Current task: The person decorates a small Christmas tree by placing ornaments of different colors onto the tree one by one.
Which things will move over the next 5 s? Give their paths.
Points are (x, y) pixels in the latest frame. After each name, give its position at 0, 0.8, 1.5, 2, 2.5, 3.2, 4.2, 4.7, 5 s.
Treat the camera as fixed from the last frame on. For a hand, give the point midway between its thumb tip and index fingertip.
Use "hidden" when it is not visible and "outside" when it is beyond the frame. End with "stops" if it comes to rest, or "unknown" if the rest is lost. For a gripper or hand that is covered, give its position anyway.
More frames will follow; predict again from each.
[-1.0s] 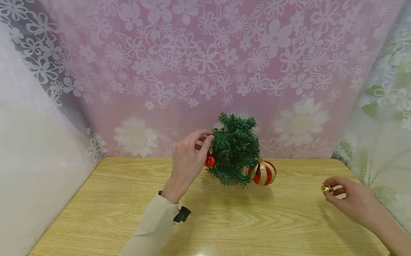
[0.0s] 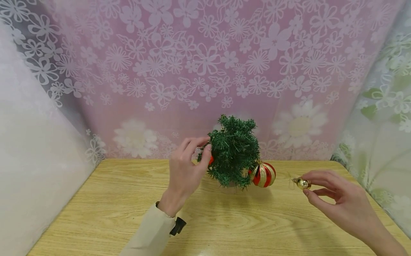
small gold ball ornament: (303, 183) (291, 185) (283, 187) (270, 189) (257, 192) (255, 195) (257, 204) (252, 209) (255, 209)
left hand: (214, 144) (220, 166) (231, 181) (238, 189) (242, 189) (237, 186) (239, 190) (242, 194) (238, 192)
right hand: (308, 186) (295, 190) (287, 192) (276, 195) (262, 199) (257, 200) (248, 201) (249, 198) (252, 197)

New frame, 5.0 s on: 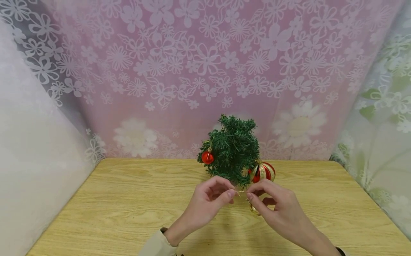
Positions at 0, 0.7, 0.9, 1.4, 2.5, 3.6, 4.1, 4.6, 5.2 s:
small gold ball ornament: (255, 208) (254, 209) (254, 208) (238, 191) (240, 167) (241, 155) stops
left hand: (238, 191) (241, 192) (242, 193) (240, 186) (241, 150) (240, 138) (224, 146) (224, 148) (224, 142)
right hand: (252, 197) (249, 197) (249, 196) (253, 191) (253, 157) (249, 145) (255, 150) (259, 163) (255, 162)

